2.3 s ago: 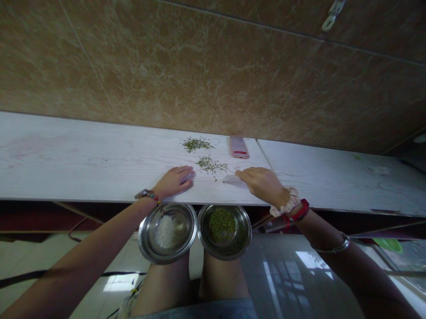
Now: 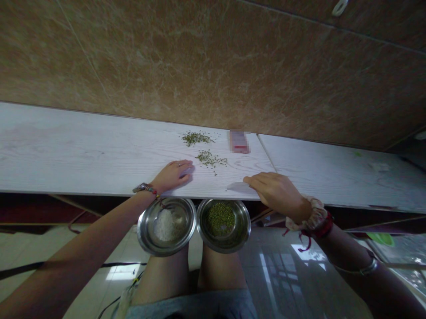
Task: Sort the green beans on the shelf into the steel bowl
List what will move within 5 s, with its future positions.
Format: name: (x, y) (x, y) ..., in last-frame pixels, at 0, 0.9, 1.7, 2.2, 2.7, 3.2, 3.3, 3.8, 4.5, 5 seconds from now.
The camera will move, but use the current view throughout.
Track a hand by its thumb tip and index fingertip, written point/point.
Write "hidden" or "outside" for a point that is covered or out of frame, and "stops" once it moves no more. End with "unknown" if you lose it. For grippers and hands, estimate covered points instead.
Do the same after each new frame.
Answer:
clear plastic scraper sheet: (238, 187) (236, 192) (235, 190) (243, 171) (243, 177) stops
right hand: (254, 184)/(243, 183) (253, 192)/(242, 190) (252, 188)/(242, 187) (256, 174)/(247, 170) (242, 189)/(242, 184) (223, 211)/(222, 213) (222, 212)/(221, 215) (219, 210)/(217, 213) (220, 209)/(218, 213) (219, 209)/(222, 213)

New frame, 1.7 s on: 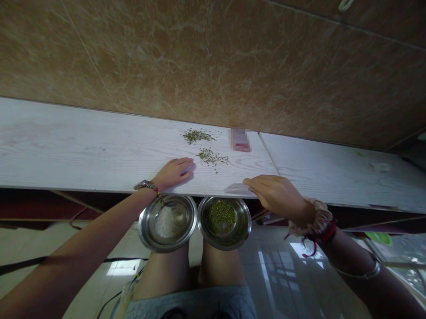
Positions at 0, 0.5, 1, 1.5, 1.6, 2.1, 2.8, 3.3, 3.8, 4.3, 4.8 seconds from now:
clear plastic scraper sheet: (236, 189) (244, 170) (245, 175) stops
right hand: (254, 186)/(243, 186) (257, 172)/(248, 169) (243, 187)/(243, 183) (224, 209)/(223, 211) (222, 209)/(221, 213) (219, 208)/(218, 211) (221, 207)/(219, 211) (220, 207)/(223, 211) (219, 203)/(222, 206) (225, 179)/(224, 182) (235, 178)/(233, 173)

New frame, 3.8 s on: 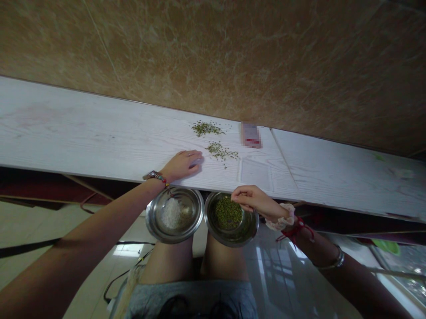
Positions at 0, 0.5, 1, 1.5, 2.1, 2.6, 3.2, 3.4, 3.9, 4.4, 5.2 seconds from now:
clear plastic scraper sheet: (255, 175) (255, 175) (255, 175) (253, 171) (256, 161) (252, 164) (251, 168) (249, 168) (247, 168) (246, 170) (242, 166)
right hand: (230, 199)/(231, 202) (235, 174)/(234, 177) (245, 175)/(243, 169) (254, 185)/(251, 176) (275, 169)/(262, 162) (267, 167)/(256, 164) (269, 171)/(254, 167) (267, 170)/(254, 167) (262, 171)/(250, 168) (260, 171)/(249, 168) (258, 169)/(246, 166)

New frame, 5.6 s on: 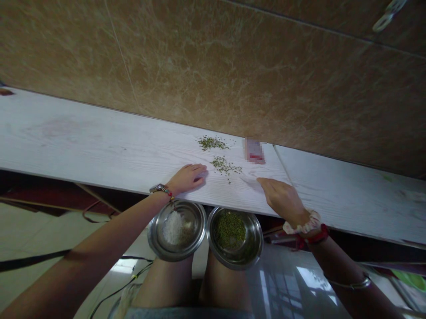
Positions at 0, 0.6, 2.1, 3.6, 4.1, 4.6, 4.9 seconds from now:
clear plastic scraper sheet: (250, 183) (247, 191) (244, 190) (259, 186) (261, 192) (240, 197) (225, 194)
left hand: (202, 179)/(206, 172) (202, 179)/(206, 172) (202, 179)/(207, 172) (199, 179)/(204, 174) (176, 174)/(181, 166) (176, 174)/(181, 166) (174, 172)/(177, 165)
right hand: (268, 186)/(256, 182) (263, 195)/(251, 191) (262, 193)/(249, 189) (270, 175)/(262, 166) (270, 180)/(267, 174) (252, 187)/(248, 186) (236, 185)/(235, 184)

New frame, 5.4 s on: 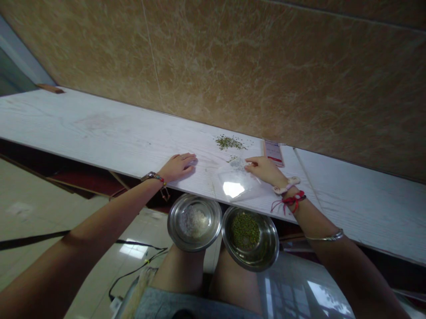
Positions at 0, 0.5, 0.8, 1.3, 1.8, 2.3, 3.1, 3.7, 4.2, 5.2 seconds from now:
clear plastic scraper sheet: (236, 182) (222, 179) (210, 186) (250, 161) (263, 160) (252, 173) (260, 186) (259, 186) (257, 188) (264, 191)
left hand: (193, 167)/(196, 161) (193, 168)/(196, 162) (193, 167)/(197, 160) (193, 167)/(196, 162) (200, 164)/(201, 160) (205, 168)/(209, 162) stops
right hand: (245, 167)/(242, 163) (225, 164)/(219, 163) (218, 168)/(209, 164) (261, 150)/(256, 143) (273, 163)/(267, 159) (264, 171)/(254, 171) (279, 192)/(263, 189) (278, 191)/(265, 188) (276, 193)/(261, 189) (283, 195)/(270, 191)

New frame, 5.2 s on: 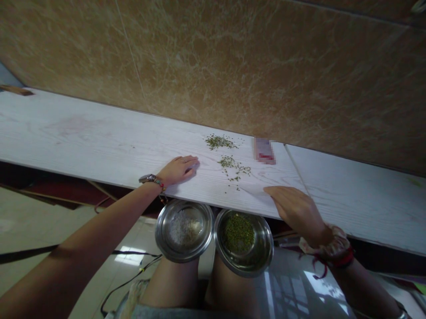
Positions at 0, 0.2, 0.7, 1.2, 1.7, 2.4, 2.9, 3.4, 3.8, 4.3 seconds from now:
clear plastic scraper sheet: (256, 192) (253, 191) (250, 190) (241, 192) (232, 193) (250, 194) (246, 210) (252, 187) (258, 180) (270, 175)
left hand: (194, 170)/(199, 164) (196, 174)/(204, 170) (204, 184)/(208, 172) stops
right hand: (275, 196)/(262, 193) (272, 195)/(260, 191) (267, 194)/(257, 192) (258, 193)/(246, 192) (252, 192)/(239, 195) (268, 195)/(255, 193) (268, 217)/(250, 212) (271, 190)/(258, 184) (274, 182)/(263, 177) (285, 174)/(276, 169)

